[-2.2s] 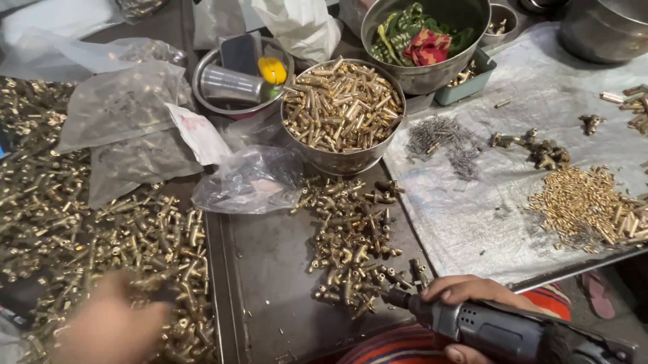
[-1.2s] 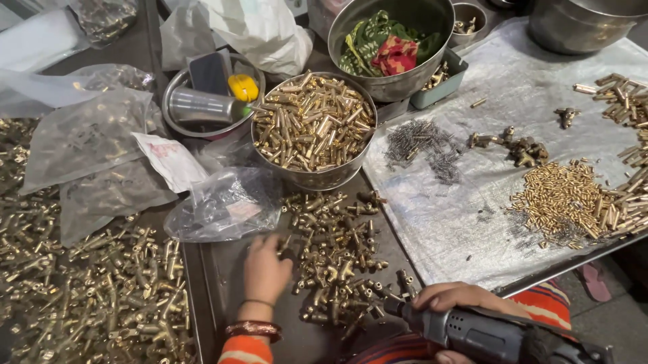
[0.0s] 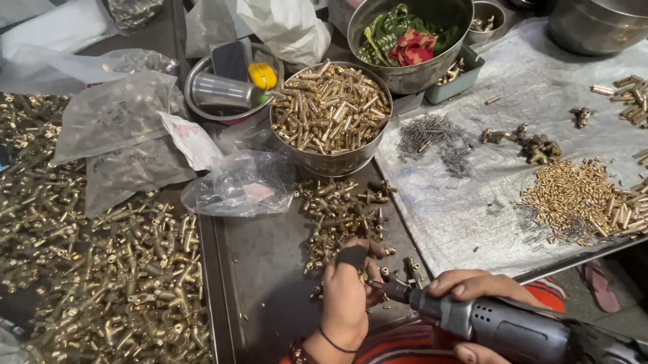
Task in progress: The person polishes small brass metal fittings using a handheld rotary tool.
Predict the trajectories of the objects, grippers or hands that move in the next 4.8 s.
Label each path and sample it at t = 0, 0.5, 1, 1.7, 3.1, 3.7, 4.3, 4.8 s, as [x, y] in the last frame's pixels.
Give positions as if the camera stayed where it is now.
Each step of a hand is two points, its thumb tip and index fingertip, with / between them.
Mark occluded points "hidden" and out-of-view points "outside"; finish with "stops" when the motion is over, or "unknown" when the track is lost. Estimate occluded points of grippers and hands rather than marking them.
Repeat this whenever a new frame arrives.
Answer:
gray handheld rotary tool: [529, 331] [498, 339] [490, 340] [504, 324] [479, 351] [478, 351] [486, 344] [507, 329]
left hand: [357, 247]/[378, 255] [324, 273]/[342, 266] [306, 266]/[315, 230] [341, 249]/[357, 262] [346, 260]/[363, 271] [294, 264]/[305, 236] [295, 276]/[310, 254] [350, 262]/[359, 269]
right hand: [455, 343]/[458, 292] [424, 347]/[429, 305] [418, 348]/[423, 302] [433, 338]/[437, 287] [459, 343]/[429, 320] [467, 345]/[429, 322] [431, 356]/[428, 311] [437, 347]/[439, 295]

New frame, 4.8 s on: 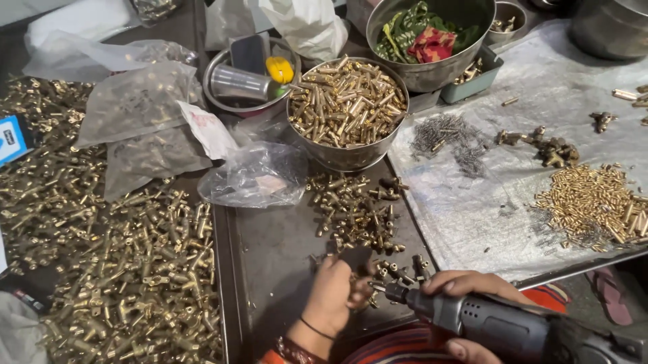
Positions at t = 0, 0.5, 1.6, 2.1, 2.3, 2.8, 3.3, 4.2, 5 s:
gray handheld rotary tool: [518, 327] [536, 326] outside outside outside outside [502, 356] [508, 351] [521, 299]
small brass fitting: [359, 282] [363, 284] [371, 309] [375, 309] [374, 308] [371, 310] hidden hidden hidden
small brass fitting: hidden hidden hidden hidden hidden hidden hidden [344, 280] [340, 301]
left hand: [360, 257]/[369, 264] [358, 251]/[383, 273] [376, 281]/[398, 298] [381, 282]/[405, 299] [381, 280]/[403, 299] [380, 279]/[400, 296] [155, 271]/[160, 266] [342, 255]/[348, 257] [328, 265]/[365, 275]
right hand: [446, 342]/[450, 291] [472, 345]/[464, 293] outside outside outside outside [481, 352]/[452, 330] [454, 359]/[442, 319] [482, 329]/[456, 274]

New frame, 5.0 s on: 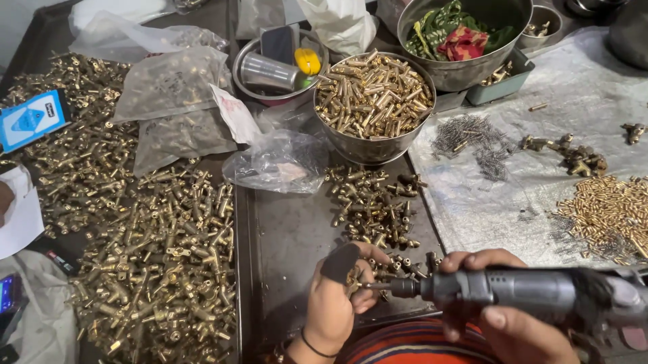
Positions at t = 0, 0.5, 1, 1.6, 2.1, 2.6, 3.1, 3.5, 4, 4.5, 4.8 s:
gray handheld rotary tool: [537, 290] [520, 281] [523, 301] outside [508, 338] [524, 326] [516, 345] [514, 334] [502, 324] [499, 318] [498, 315]
small brass fitting: [353, 282] [369, 299] hidden hidden hidden hidden hidden hidden hidden hidden hidden
left hand: [344, 247]/[379, 260] [365, 276]/[385, 261] [358, 279]/[357, 258] [348, 253]/[342, 226] [350, 252]/[365, 264] [345, 241]/[373, 265] [362, 249]/[386, 257] [365, 256]/[385, 265] [321, 275]/[319, 252] [321, 259]/[332, 239] [340, 243]/[355, 241]
right hand: [495, 316]/[472, 264] [495, 285]/[461, 260] [483, 319]/[459, 275] [469, 360]/[426, 340] [436, 353]/[442, 297] [458, 345]/[455, 286] [483, 337]/[453, 311] [443, 343]/[446, 300] [433, 333]/[439, 289] [436, 325]/[439, 286] [436, 323]/[438, 283]

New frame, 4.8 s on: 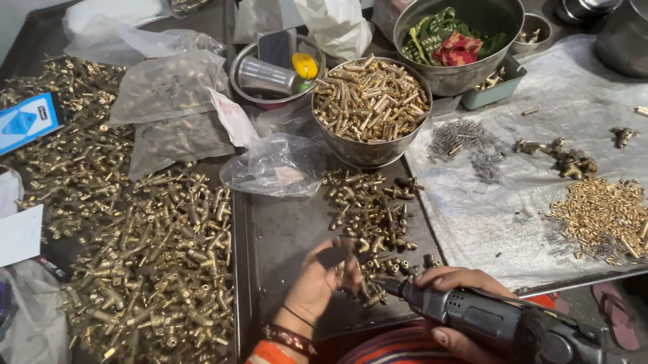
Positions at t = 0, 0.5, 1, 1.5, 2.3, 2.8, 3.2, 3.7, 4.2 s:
gray handheld rotary tool: [498, 321] [515, 322] [503, 344] [505, 330] [507, 333] [511, 321] [516, 307] [507, 277] [508, 284]
small brass fitting: [342, 269] [363, 276] [359, 283] [348, 276] hidden hidden hidden hidden hidden
small brass fitting: hidden hidden hidden hidden [348, 262] [363, 282] [354, 278] [357, 285] hidden
left hand: [338, 248]/[353, 246] [360, 247]/[375, 271] [363, 257]/[379, 272] [344, 263]/[362, 262] [337, 272]/[349, 255] [360, 260]/[373, 280] [348, 249]/[375, 270] [344, 258]/[363, 251] [347, 272]/[361, 255]
right hand: [436, 329]/[438, 289] [445, 334]/[449, 286] [480, 338]/[448, 318] [434, 336]/[440, 292] [437, 340]/[444, 293] [444, 338]/[445, 288] [457, 331]/[449, 280] [466, 280]/[445, 254] [462, 295]/[447, 258]

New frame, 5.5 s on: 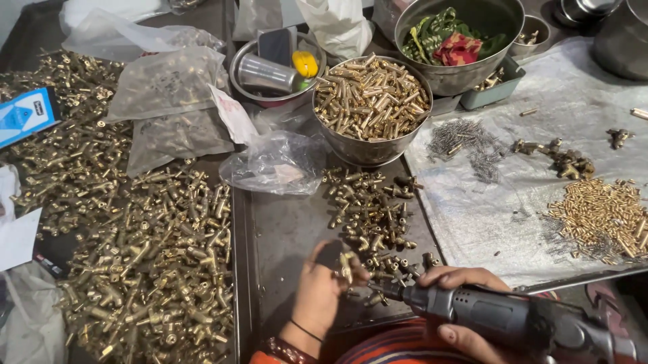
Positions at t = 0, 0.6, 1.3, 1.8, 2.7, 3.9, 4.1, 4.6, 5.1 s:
gray handheld rotary tool: [506, 313] [521, 324] [528, 312] [519, 318] [505, 313] [545, 312] [556, 325] [558, 318] [548, 353]
small brass fitting: [345, 267] [367, 281] [367, 289] hidden hidden hidden hidden hidden hidden
small brass fitting: hidden hidden hidden hidden [364, 285] [377, 280] [387, 282] hidden hidden
left hand: [335, 246]/[346, 252] [358, 256]/[378, 274] [355, 258]/[371, 255] [328, 261]/[333, 263] [365, 263]/[376, 276] [376, 250]/[395, 261] [389, 257]/[405, 263] [231, 224]/[221, 234] [339, 222]/[335, 195]
right hand: [441, 327]/[444, 289] [454, 341]/[454, 292] [465, 330]/[457, 284] [452, 335]/[454, 287] [445, 331]/[442, 288] [490, 330]/[477, 281] [491, 339]/[483, 288] [492, 327]/[494, 284] [473, 353]/[483, 310]

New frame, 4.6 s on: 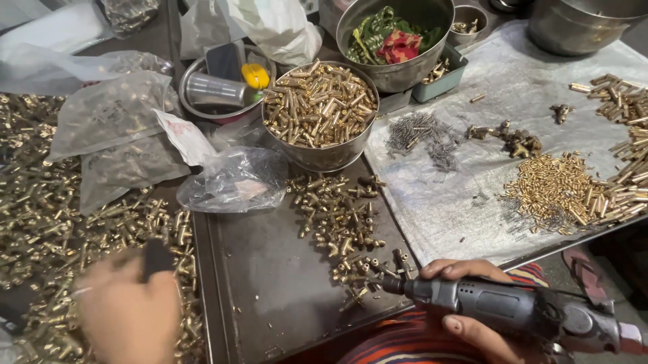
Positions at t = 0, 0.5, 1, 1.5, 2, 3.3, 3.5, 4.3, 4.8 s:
gray handheld rotary tool: [506, 305] [501, 340] [497, 309] [496, 330] [526, 307] [589, 285] [581, 285] [554, 267] [539, 260]
small brass fitting: hidden hidden [347, 279] [333, 275] [359, 267] hidden hidden hidden hidden
left hand: [179, 257]/[172, 268] [303, 234]/[296, 207] [343, 254]/[352, 270] [333, 244]/[357, 271] [352, 235]/[374, 241] [325, 273]/[328, 257] [186, 289]/[168, 282] [353, 242]/[367, 218] [378, 231]/[393, 245]
right hand: [448, 323]/[446, 279] [434, 351]/[439, 307] [443, 325]/[439, 274] [440, 342]/[436, 292] [480, 316]/[466, 265] [535, 304]/[514, 259] [535, 298]/[534, 257] [499, 286]/[495, 248] [486, 284]/[478, 238]

